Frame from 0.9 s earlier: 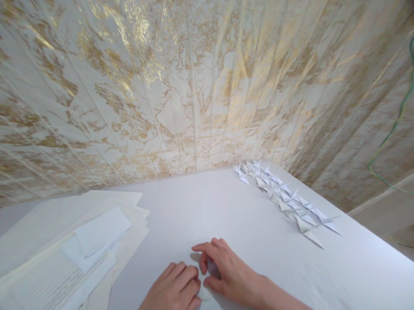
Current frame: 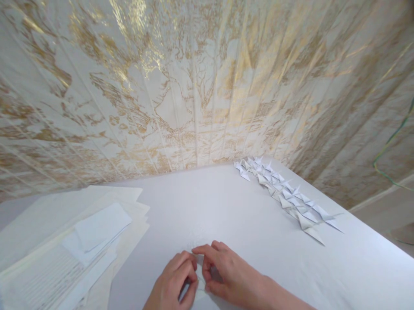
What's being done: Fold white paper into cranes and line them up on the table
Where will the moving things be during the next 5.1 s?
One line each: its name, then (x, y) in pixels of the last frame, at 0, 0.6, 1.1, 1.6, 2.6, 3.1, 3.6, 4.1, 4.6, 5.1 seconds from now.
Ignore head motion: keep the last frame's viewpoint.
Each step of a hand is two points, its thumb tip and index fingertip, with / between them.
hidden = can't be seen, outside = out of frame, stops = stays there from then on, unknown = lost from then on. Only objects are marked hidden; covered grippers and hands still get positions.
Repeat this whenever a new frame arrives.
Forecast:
partly folded white paper: (201, 282) (202, 285) (202, 286) (200, 287) (201, 282) (196, 272) (198, 276) (195, 279) stops
left hand: (190, 280)/(193, 291) (190, 280)/(194, 290) (190, 280)/(197, 282) (195, 278)/(200, 279) (194, 292)/(199, 267) (195, 270)/(189, 280) (194, 275)/(196, 277) (192, 285)/(198, 271) (185, 292)/(197, 270) (185, 291)/(195, 269)
right hand: (214, 283)/(193, 260) (215, 284)/(195, 267) (214, 284)/(195, 269) (207, 297)/(206, 302) (217, 293)/(217, 309) (200, 281)/(204, 277) (203, 268)/(201, 271) (203, 278)/(203, 279) (199, 272)/(200, 270) (200, 272)/(199, 270)

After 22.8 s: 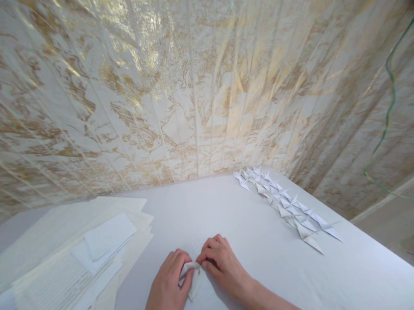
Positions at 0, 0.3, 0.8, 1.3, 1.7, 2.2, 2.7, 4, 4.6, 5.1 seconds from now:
partly folded white paper: (192, 277) (195, 278) (194, 279) (193, 281) (191, 278) (184, 264) (182, 269) (187, 276) (188, 266) (187, 266)
left hand: (190, 267)/(191, 272) (190, 267)/(194, 271) (193, 265)/(196, 270) (195, 260)/(194, 270) (190, 256)/(192, 265) (184, 252)/(180, 245) (188, 253)/(180, 244) (195, 268)/(188, 249) (191, 257)/(192, 262) unknown
right hand: (205, 261)/(196, 268) (202, 265)/(198, 267) (201, 268)/(198, 267) (200, 270)/(198, 266) (192, 267)/(194, 264) (192, 257)/(198, 260) (185, 264)/(192, 269) (197, 267)/(187, 271) (196, 258)/(189, 254) (192, 255)/(195, 263)

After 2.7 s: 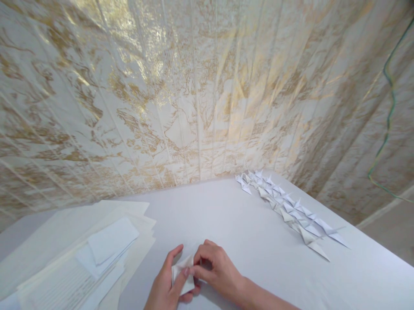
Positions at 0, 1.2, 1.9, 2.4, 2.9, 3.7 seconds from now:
partly folded white paper: (184, 274) (190, 281) (191, 271) (190, 271) (188, 275) (187, 275)
left hand: (191, 258)/(183, 248) (198, 273)/(191, 254) (194, 262)/(195, 267) unknown
right hand: (188, 269)/(195, 274) (200, 272)/(190, 276) (199, 264)/(192, 259) (195, 260)/(198, 269) (195, 259)/(196, 267) (192, 256)/(200, 265)

